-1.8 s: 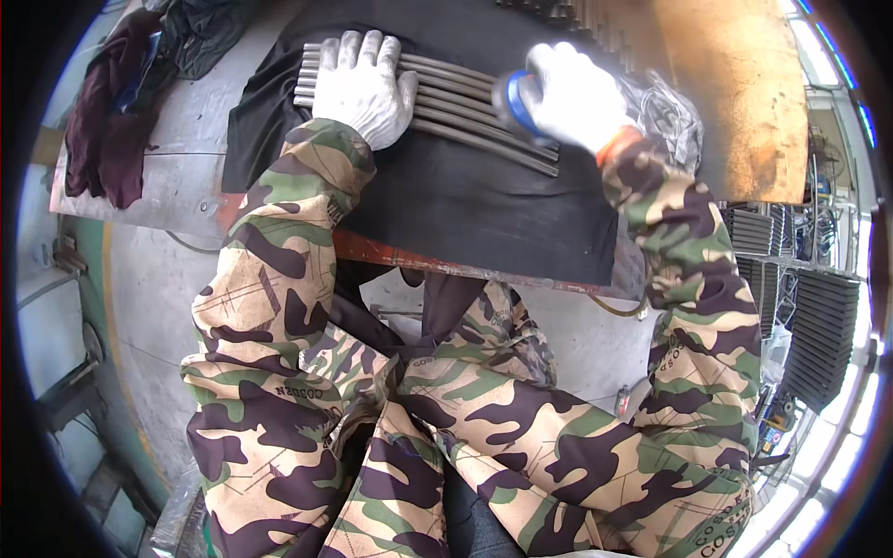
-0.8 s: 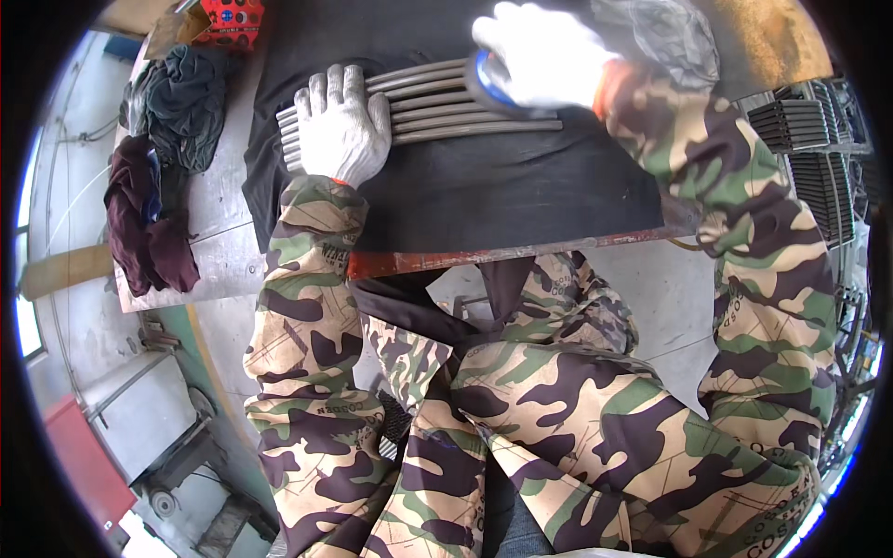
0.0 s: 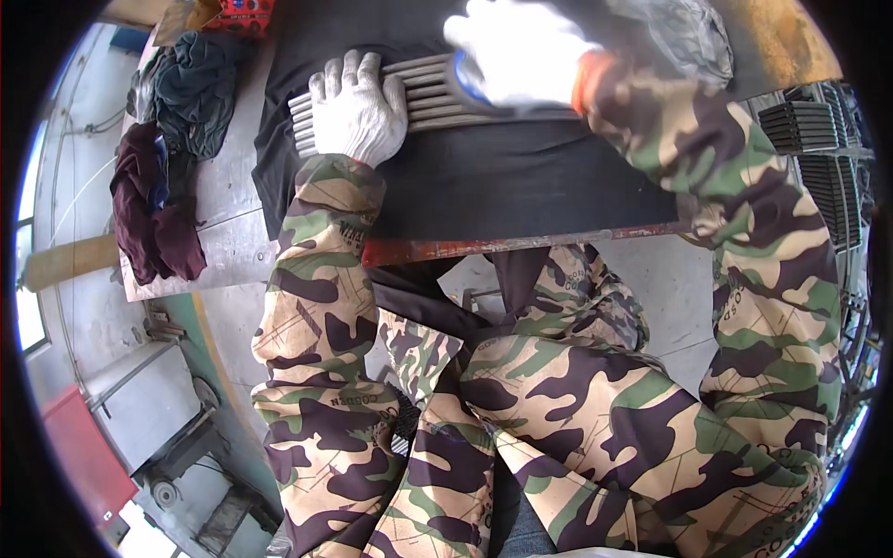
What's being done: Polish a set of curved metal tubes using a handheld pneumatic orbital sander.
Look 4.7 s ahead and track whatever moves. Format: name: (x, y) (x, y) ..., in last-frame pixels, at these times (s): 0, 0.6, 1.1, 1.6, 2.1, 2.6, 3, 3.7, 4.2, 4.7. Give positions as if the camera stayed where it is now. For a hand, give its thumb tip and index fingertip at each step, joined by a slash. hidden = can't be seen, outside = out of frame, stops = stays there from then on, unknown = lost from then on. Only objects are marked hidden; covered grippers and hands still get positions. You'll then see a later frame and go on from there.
blue pneumatic orbital sander: (470, 78) (459, 74) (508, 75) (535, 89) (508, 82) (528, 69) (534, 84) (482, 67) (465, 94) (452, 62)
set of curved metal tubes: (424, 95) (434, 90) (444, 87) (442, 84) (435, 83) (440, 81) (436, 74) (435, 75) (431, 76) (427, 80)
left hand: (398, 75)/(383, 54) (406, 65)/(389, 46) (407, 64)/(391, 48) (398, 62)/(387, 51) (389, 64)/(378, 54) (393, 62)/(379, 48) (392, 52)/(381, 44) (392, 51)/(375, 35) (388, 53)/(371, 30) (379, 56)/(349, 36)
right hand: (476, 63)/(476, 42) (463, 62)/(458, 39) (507, 55)/(517, 38) (535, 69)/(545, 50) (515, 52)/(523, 38) (528, 54)/(536, 36) (541, 62)/(548, 42) (477, 45)/(483, 27) (462, 62)/(470, 43) (448, 47)/(447, 24)

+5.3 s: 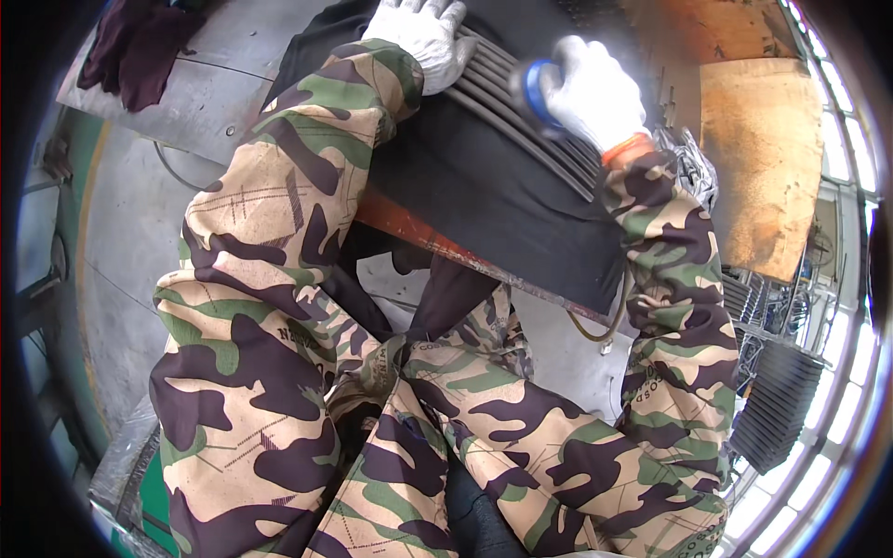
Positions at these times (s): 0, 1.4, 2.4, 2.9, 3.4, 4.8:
blue pneumatic orbital sander: (539, 93) (519, 100) (562, 123) (540, 122) (541, 108) (560, 145)
set of curved metal tubes: (493, 91) (476, 104) (475, 105) (484, 107) (476, 114) (475, 127)
left hand: (467, 38)/outside (443, 62)/(444, 17) (442, 56)/(449, 24) (452, 50)/(455, 16) (449, 70)/(455, 32) (464, 89)/(478, 61)
right hand: (549, 72)/(561, 58) (532, 84)/(543, 67) (573, 113)/(582, 107) (551, 95)/(557, 85) (559, 93)/(568, 85) (578, 131)/(590, 123)

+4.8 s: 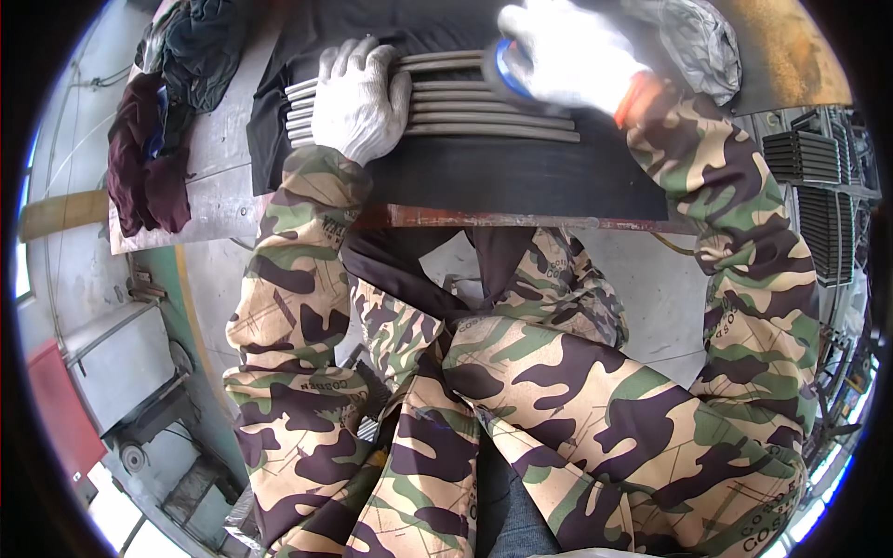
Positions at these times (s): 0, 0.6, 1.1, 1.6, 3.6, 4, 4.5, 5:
blue pneumatic orbital sander: (511, 67) (492, 84) (487, 61) (464, 53) (519, 65) (523, 70) (494, 72) (483, 76)
left hand: (399, 73)/(394, 43) (396, 67)/(374, 37) (383, 62)/(354, 39) (381, 51)/(344, 30) (367, 83)/(335, 57) (366, 86)/(348, 61) (365, 83)/(332, 57) (375, 75)/(341, 53)
right hand: (516, 43)/(526, 28) (481, 60)/(483, 39) (479, 43)/(480, 21) (459, 30)/(463, 11) (510, 42)/(512, 23) (522, 46)/(525, 27) (490, 49)/(494, 28) (472, 47)/(473, 22)

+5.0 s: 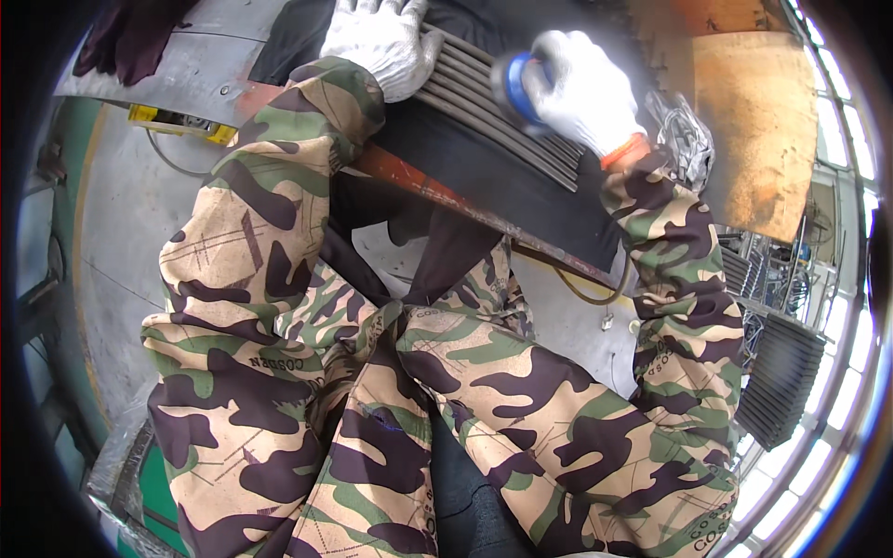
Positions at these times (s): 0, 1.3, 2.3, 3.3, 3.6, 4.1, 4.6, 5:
blue pneumatic orbital sander: (522, 88) (505, 72) hidden (542, 85) (528, 84) (552, 109) (547, 114) (537, 91)
set of curved metal tubes: (467, 89) (457, 88) (411, 88) (451, 89) (441, 93) (459, 88) stops
left hand: (432, 30)/outside (424, 30)/outside (373, 28)/outside (405, 17)/outside (399, 20)/outside (418, 16)/outside (417, 20)/outside (409, 27)/outside
right hand: (534, 60)/(543, 41) (521, 56)/(523, 39) (493, 48)/(497, 30) (550, 81)/(556, 68) (541, 77)/(544, 66) (569, 97)/(573, 82) (568, 100)/(574, 86) (549, 81)/(557, 67)

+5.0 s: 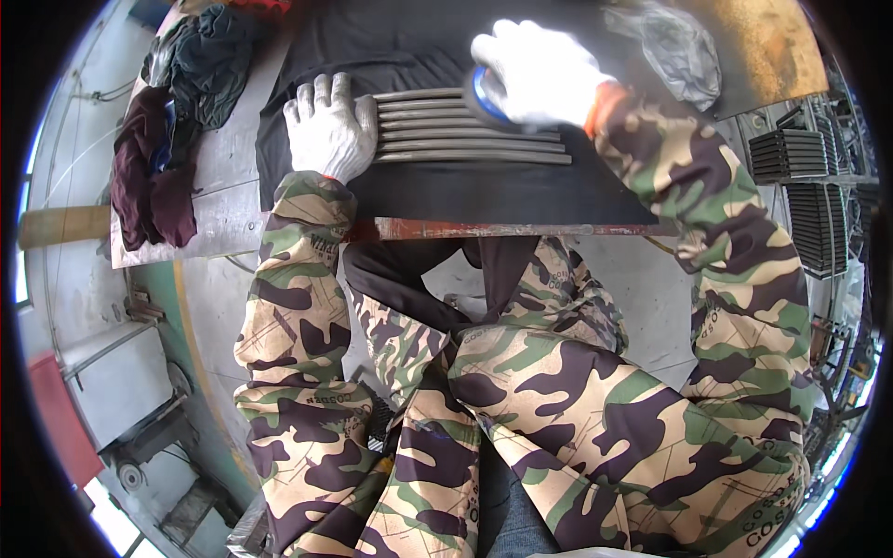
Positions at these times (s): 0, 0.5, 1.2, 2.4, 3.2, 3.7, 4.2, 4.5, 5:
blue pneumatic orbital sander: (487, 92) (445, 100) (437, 78) (469, 105) (496, 111) (491, 108) (478, 110) (474, 117) (471, 102)
set of curved metal tubes: (433, 127) (421, 123) (429, 117) (423, 123) (413, 126) (417, 142) (420, 134) (424, 138) (434, 118)
left hand: (362, 103)/(341, 78) (365, 94)/(341, 70) (361, 74)/(345, 55) (351, 83)/(326, 62) (326, 84)/(317, 68) (333, 127)/(307, 102) (344, 103)/(321, 83) (347, 104)/(323, 81) (364, 85)/(334, 61)
right hand: (489, 77)/(490, 59) (445, 77)/(446, 59) (435, 55)/(445, 38) (471, 80)/(482, 67) (505, 87)/(513, 72) (492, 88)/(501, 72) (481, 92)/(491, 74) (479, 92)/(486, 74) (474, 88)/(477, 71)

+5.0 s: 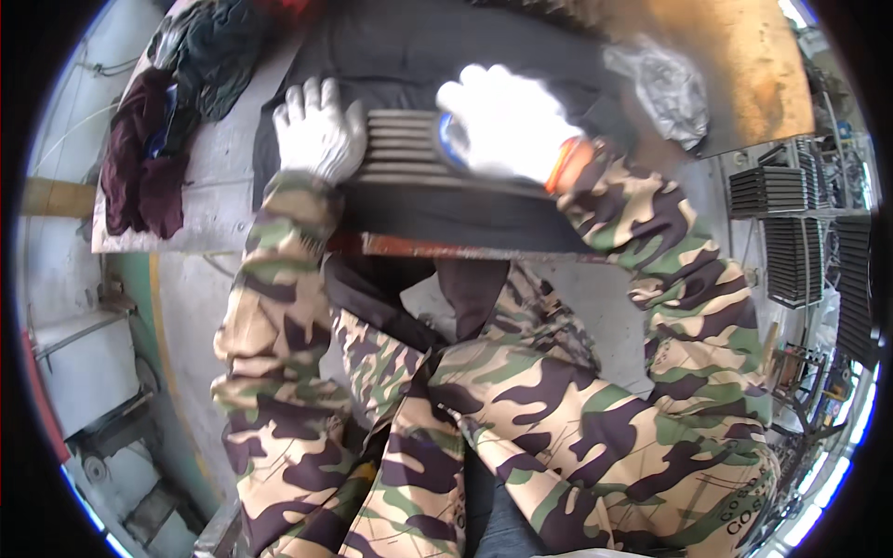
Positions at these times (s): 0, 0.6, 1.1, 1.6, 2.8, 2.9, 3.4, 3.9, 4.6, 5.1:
blue pneumatic orbital sander: (453, 138) (430, 152) (420, 144) (413, 145) (471, 132) (478, 130) (503, 136) (500, 157) (493, 155) (475, 157)
set of curved metal tubes: (416, 148) (393, 167) (386, 160) (385, 161) (418, 163) (424, 154) (426, 153) (414, 170) (417, 163) (415, 156)
left hand: (354, 110)/(328, 82) (343, 130)/(313, 103) (349, 126)/(319, 100) (346, 134)/(316, 104) (349, 118)/(326, 94) (357, 110)/(335, 89) (357, 106)/(331, 84) (343, 123)/(319, 96) (345, 121)/(320, 98) (354, 114)/(324, 89)
right hand: (458, 126)/(463, 109) (440, 143)/(437, 125) (430, 137)/(424, 116) (414, 140)/(416, 123) (476, 106)/(485, 91) (484, 108)/(493, 92) (509, 119)/(517, 104) (511, 138)/(507, 114) (499, 135)/(496, 112) (477, 141)/(475, 122)

